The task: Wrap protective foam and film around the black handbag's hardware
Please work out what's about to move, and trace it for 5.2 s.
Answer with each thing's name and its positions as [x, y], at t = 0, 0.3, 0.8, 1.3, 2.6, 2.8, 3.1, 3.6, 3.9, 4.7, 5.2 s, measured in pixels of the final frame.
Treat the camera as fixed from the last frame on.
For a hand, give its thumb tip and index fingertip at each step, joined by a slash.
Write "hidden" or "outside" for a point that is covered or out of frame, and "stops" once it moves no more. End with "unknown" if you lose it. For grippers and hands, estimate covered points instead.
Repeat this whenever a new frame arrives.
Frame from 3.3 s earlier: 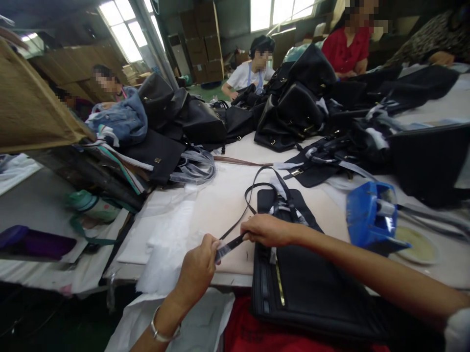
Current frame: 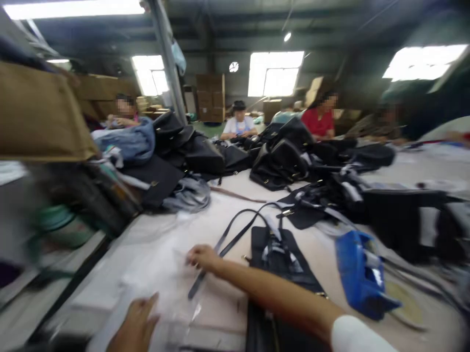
black handbag with straps: [286, 291] [286, 291] [286, 291] [286, 291] [279, 307] [283, 310] [288, 311] [292, 308] [291, 306] [284, 289] [282, 283]
clear plastic strap sleeve: [184, 288] [183, 278] [198, 284] [199, 304] [194, 295] [197, 293] [199, 291] [211, 293] [216, 296] [220, 271] [217, 240]
left hand: [161, 304]/[163, 289] [180, 269]/[179, 255] [191, 279]/[194, 281] [204, 311]/[208, 285] [200, 286]/[199, 294] [202, 286]/[201, 292] [204, 287]/[203, 294] [216, 290]/[214, 293] [223, 289]/[217, 295] [220, 265]/[219, 271] [214, 240]/[214, 242]
right hand: [194, 249]/[196, 254] [193, 260]/[193, 264] [209, 271]/[208, 271] [209, 299]/[210, 306] [233, 257]/[231, 257] [238, 263]/[235, 265] [242, 267]/[239, 268] [237, 278]/[234, 273] [232, 288]/[226, 285] [233, 264]/[233, 263] [225, 239]/[223, 231]

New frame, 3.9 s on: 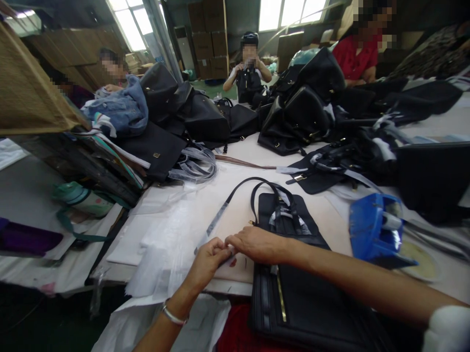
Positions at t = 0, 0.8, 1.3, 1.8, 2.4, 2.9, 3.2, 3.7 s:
black handbag with straps: [297, 272] [291, 254] [289, 246] [293, 267] [339, 320] outside outside outside
clear plastic strap sleeve: [224, 254] [228, 233] [225, 206] [232, 224] [244, 287] [178, 349] [230, 303] [217, 335]
left hand: [230, 249]/[225, 253] [227, 228]/[226, 233] [222, 205]/[222, 207] [234, 221]/[236, 221] [250, 311]/[247, 304] unknown
right hand: [239, 248]/[233, 245] [240, 227]/[241, 226] [233, 204]/[231, 198] [240, 221]/[239, 218] [269, 239]/[268, 238] [254, 267]/[255, 264] [246, 300]/[244, 290] [265, 288]/[264, 279]

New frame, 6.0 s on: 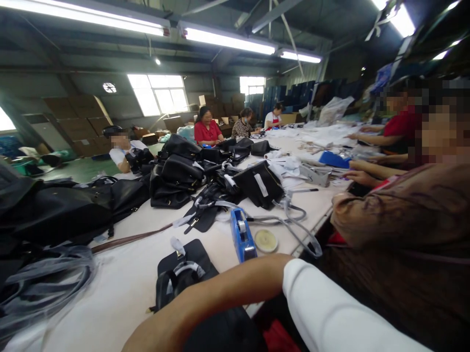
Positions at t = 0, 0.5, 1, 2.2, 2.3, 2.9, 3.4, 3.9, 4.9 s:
black handbag with straps: hidden hidden [177, 342] outside outside outside [185, 343] [194, 338] [199, 329]
clear plastic strap sleeve: hidden hidden outside outside outside outside outside [130, 349] [142, 314]

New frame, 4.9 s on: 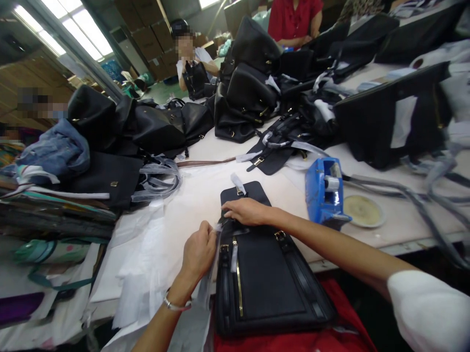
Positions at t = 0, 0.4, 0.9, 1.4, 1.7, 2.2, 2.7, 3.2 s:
clear plastic strap sleeve: [216, 231] [223, 229] [225, 226] [235, 220] [238, 221] [240, 219] stops
left hand: [214, 230]/[213, 236] [221, 226]/[219, 233] [224, 223]/[222, 230] [233, 219]/[231, 224] [236, 221]/[234, 224] [238, 221]/[236, 224] [240, 222]/[238, 225] [242, 222]/[239, 226]
right hand: [226, 219]/[221, 214] [226, 231]/[223, 225] [238, 223]/[236, 223] [249, 222]/[246, 223] [253, 220]/[250, 216] [252, 219]/[248, 217] [251, 222]/[249, 222] [246, 214]/[240, 214]

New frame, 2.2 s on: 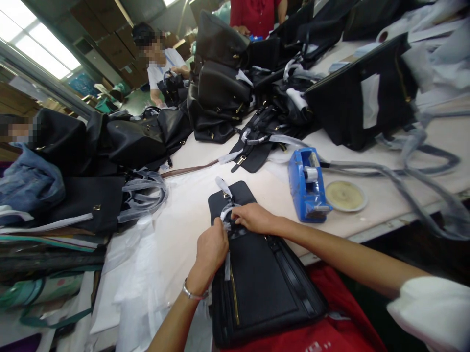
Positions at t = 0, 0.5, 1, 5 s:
black handbag with straps: [257, 266] [256, 266] [257, 268] [240, 278]
clear plastic strap sleeve: [226, 225] [228, 227] [227, 226] [176, 256]
left hand: [223, 228]/[223, 230] [225, 229]/[225, 231] [227, 228]/[226, 232] [171, 295]/[175, 304]
right hand: [238, 223]/[234, 221] [238, 225]/[236, 225] [231, 219]/[227, 219] [216, 230]/[203, 208]

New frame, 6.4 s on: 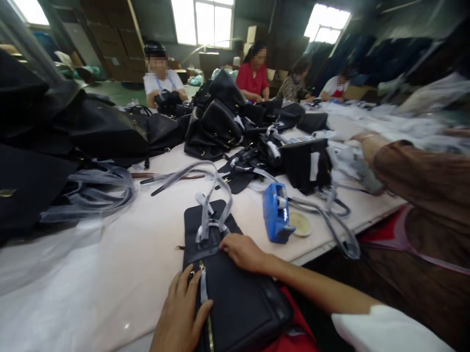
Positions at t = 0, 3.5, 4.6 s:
black handbag with straps: [229, 284] [225, 274] [224, 290]
left hand: [205, 295]/[202, 270] [188, 284]/[192, 271] [180, 291]/[181, 283]
right hand: [230, 247]/[224, 248] [242, 205]/[242, 204] [191, 270]/[192, 270]

